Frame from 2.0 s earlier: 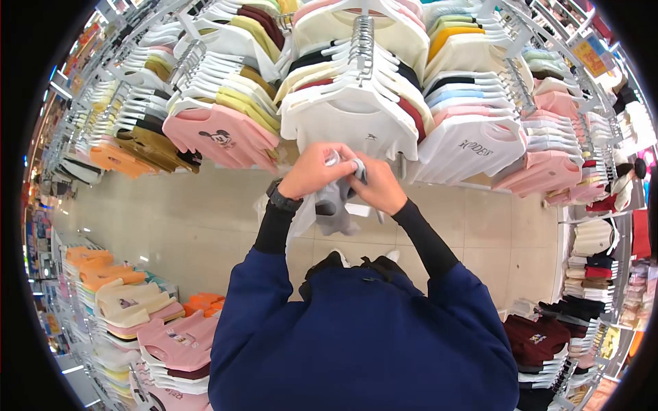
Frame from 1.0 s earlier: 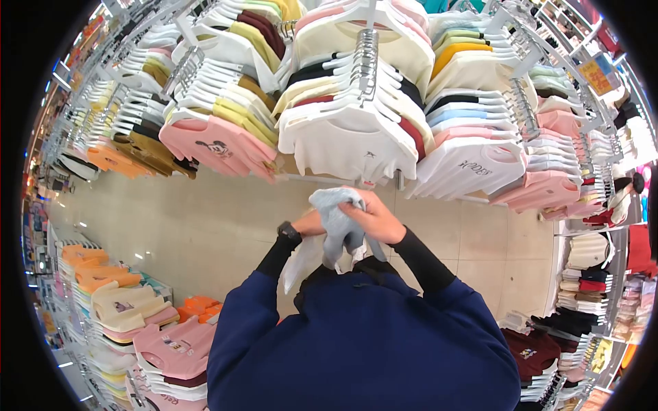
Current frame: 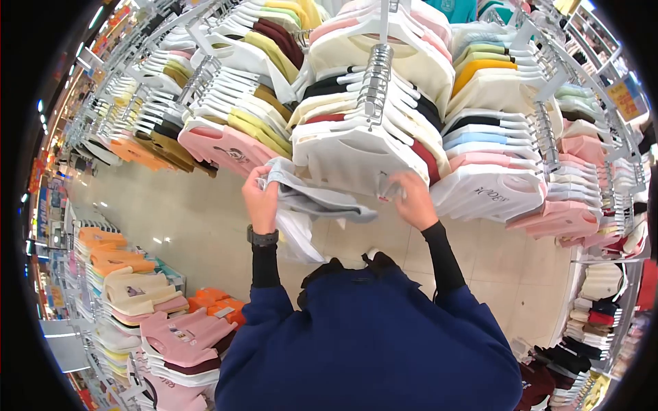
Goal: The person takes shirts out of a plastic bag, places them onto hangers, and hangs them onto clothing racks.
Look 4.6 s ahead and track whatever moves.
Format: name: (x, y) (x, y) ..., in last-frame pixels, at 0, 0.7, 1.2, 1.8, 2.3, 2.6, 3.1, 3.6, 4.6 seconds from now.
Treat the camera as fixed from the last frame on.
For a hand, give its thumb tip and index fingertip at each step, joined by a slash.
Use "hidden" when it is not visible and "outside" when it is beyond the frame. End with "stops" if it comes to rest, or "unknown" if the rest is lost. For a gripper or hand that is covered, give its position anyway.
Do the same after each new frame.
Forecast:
light gray shirt: (314, 197) (280, 221) (275, 207) (277, 192) (312, 217) (310, 218) (305, 223) (311, 212) (339, 203)
white plastic hanger: (367, 135) (360, 136) (360, 225) (334, 199) (325, 198) (318, 199) (287, 198) (286, 198) (352, 165)
translucent white plastic bag: (298, 234) (282, 254) (284, 238) (301, 260) (279, 245) (266, 233) (265, 247) (259, 245) (288, 227)
left hand: (275, 174)/(273, 170) (279, 188)/(275, 185) (275, 175)/(270, 169) (310, 216)/(305, 198) (310, 205)/(308, 190) (293, 202)/(291, 185) (268, 209)/(266, 195) (265, 210)/(261, 196) (328, 177)/(324, 165)
right hand: (399, 200)/(392, 189) (384, 162)/(389, 150) (367, 244)/(373, 236) (335, 212)/(339, 203) (345, 213)/(354, 199) (392, 182)/(379, 192) (359, 193)/(360, 189) (377, 181)/(374, 172) (380, 187)/(387, 175)

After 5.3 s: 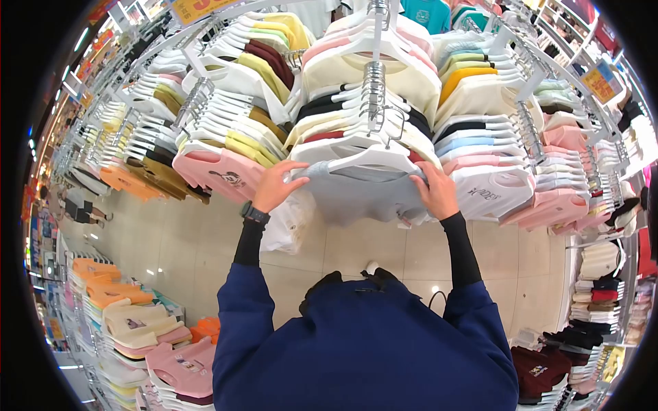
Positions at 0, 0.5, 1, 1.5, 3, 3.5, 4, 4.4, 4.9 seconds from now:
light gray shirt: (362, 195) (360, 198) (363, 202) (356, 196) (365, 180) (365, 180) hidden hidden hidden
white plastic hanger: (375, 157) (373, 152) (370, 161) (367, 147) (367, 147) (367, 147) hidden hidden hidden
translucent white plastic bag: (288, 224) (297, 219) (299, 222) (293, 229) (221, 287) (202, 278) (154, 237) (148, 245) (121, 253)
pale yellow shirt: hidden hidden hidden hidden hidden hidden hidden (142, 251) (87, 220)
left hand: (307, 180)/(305, 165) (320, 174)/(312, 163) (319, 179)/(316, 168) (301, 193)/(298, 179) (200, 265)/(200, 254) (171, 258)/(176, 259) (132, 238)/(137, 238) (135, 257)/(136, 254) (111, 265)/(112, 261)
right hand: (414, 176)/(419, 166) (405, 174)/(411, 164) (417, 199)/(423, 186) (415, 202)/(420, 190) (224, 288)/(218, 285) (195, 272)/(192, 270) (161, 248)/(161, 251) (150, 247)/(145, 252) (87, 207)/(84, 205)

